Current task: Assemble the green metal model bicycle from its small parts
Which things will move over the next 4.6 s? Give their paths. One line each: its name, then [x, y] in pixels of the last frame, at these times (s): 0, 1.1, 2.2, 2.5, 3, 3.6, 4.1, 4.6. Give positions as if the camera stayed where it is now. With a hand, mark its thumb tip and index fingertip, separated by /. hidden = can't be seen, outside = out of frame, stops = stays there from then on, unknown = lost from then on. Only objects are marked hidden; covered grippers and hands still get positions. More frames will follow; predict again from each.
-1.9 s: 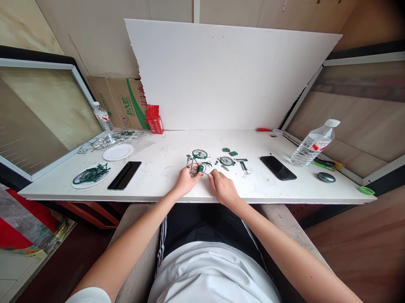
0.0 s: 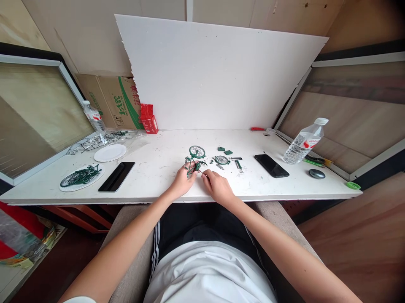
small thin screwdriver: [202, 173] [204, 173] [203, 173] [203, 173] [203, 173] [204, 173] [204, 173] [211, 168]
right hand: [204, 176]/[204, 177] [205, 175]/[207, 181] [205, 176]/[206, 179] [205, 174]/[202, 181] [204, 173]/[203, 183] [206, 174]/[202, 184] [207, 170]/[202, 181] [211, 166]/[210, 169]

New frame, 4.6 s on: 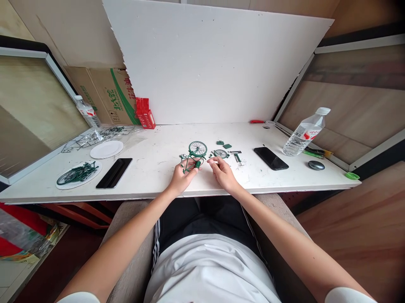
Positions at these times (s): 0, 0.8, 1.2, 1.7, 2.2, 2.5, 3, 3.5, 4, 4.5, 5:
green model bicycle frame with wheel: [194, 158] [200, 161] stops
left hand: [200, 168]/[200, 161] [202, 166]/[206, 165] stops
right hand: [210, 160]/[209, 164] [206, 164]/[209, 168] [205, 165]/[207, 171] [207, 165]/[207, 170] [206, 166]/[207, 168] [207, 166]/[206, 168] [206, 166]/[205, 168] [204, 169]/[206, 170] [204, 172]/[201, 168] [205, 170]/[202, 169] [205, 168]/[203, 166]

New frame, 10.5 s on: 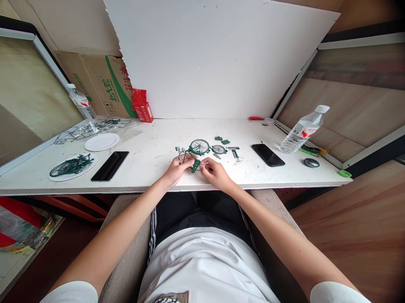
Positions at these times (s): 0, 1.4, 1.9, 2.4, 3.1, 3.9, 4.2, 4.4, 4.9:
small thin screwdriver: [206, 164] [206, 165] [206, 165] [210, 164] [209, 164] [213, 165] [214, 165] [213, 164] [211, 164]
right hand: [200, 166]/[201, 168] [200, 167]/[201, 169] [200, 166]/[201, 168] [201, 164]/[202, 162] [202, 163]/[202, 162] [209, 161]/[205, 161] [207, 164]/[205, 165] [206, 165]/[205, 163] [209, 162]/[207, 162]

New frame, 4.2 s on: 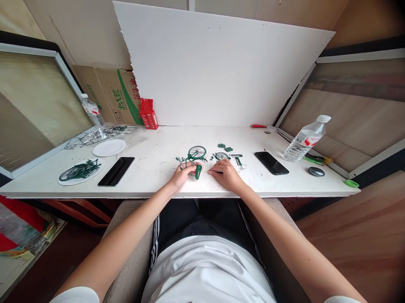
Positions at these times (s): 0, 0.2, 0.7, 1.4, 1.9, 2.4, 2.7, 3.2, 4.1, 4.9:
right hand: [210, 171]/[208, 172] [209, 172]/[208, 170] [213, 169]/[210, 169] [214, 161]/[210, 156] [214, 164]/[208, 161] [211, 163]/[208, 164] [211, 163]/[208, 164] [200, 168]/[198, 166] [199, 170]/[198, 170] [199, 171]/[198, 169]

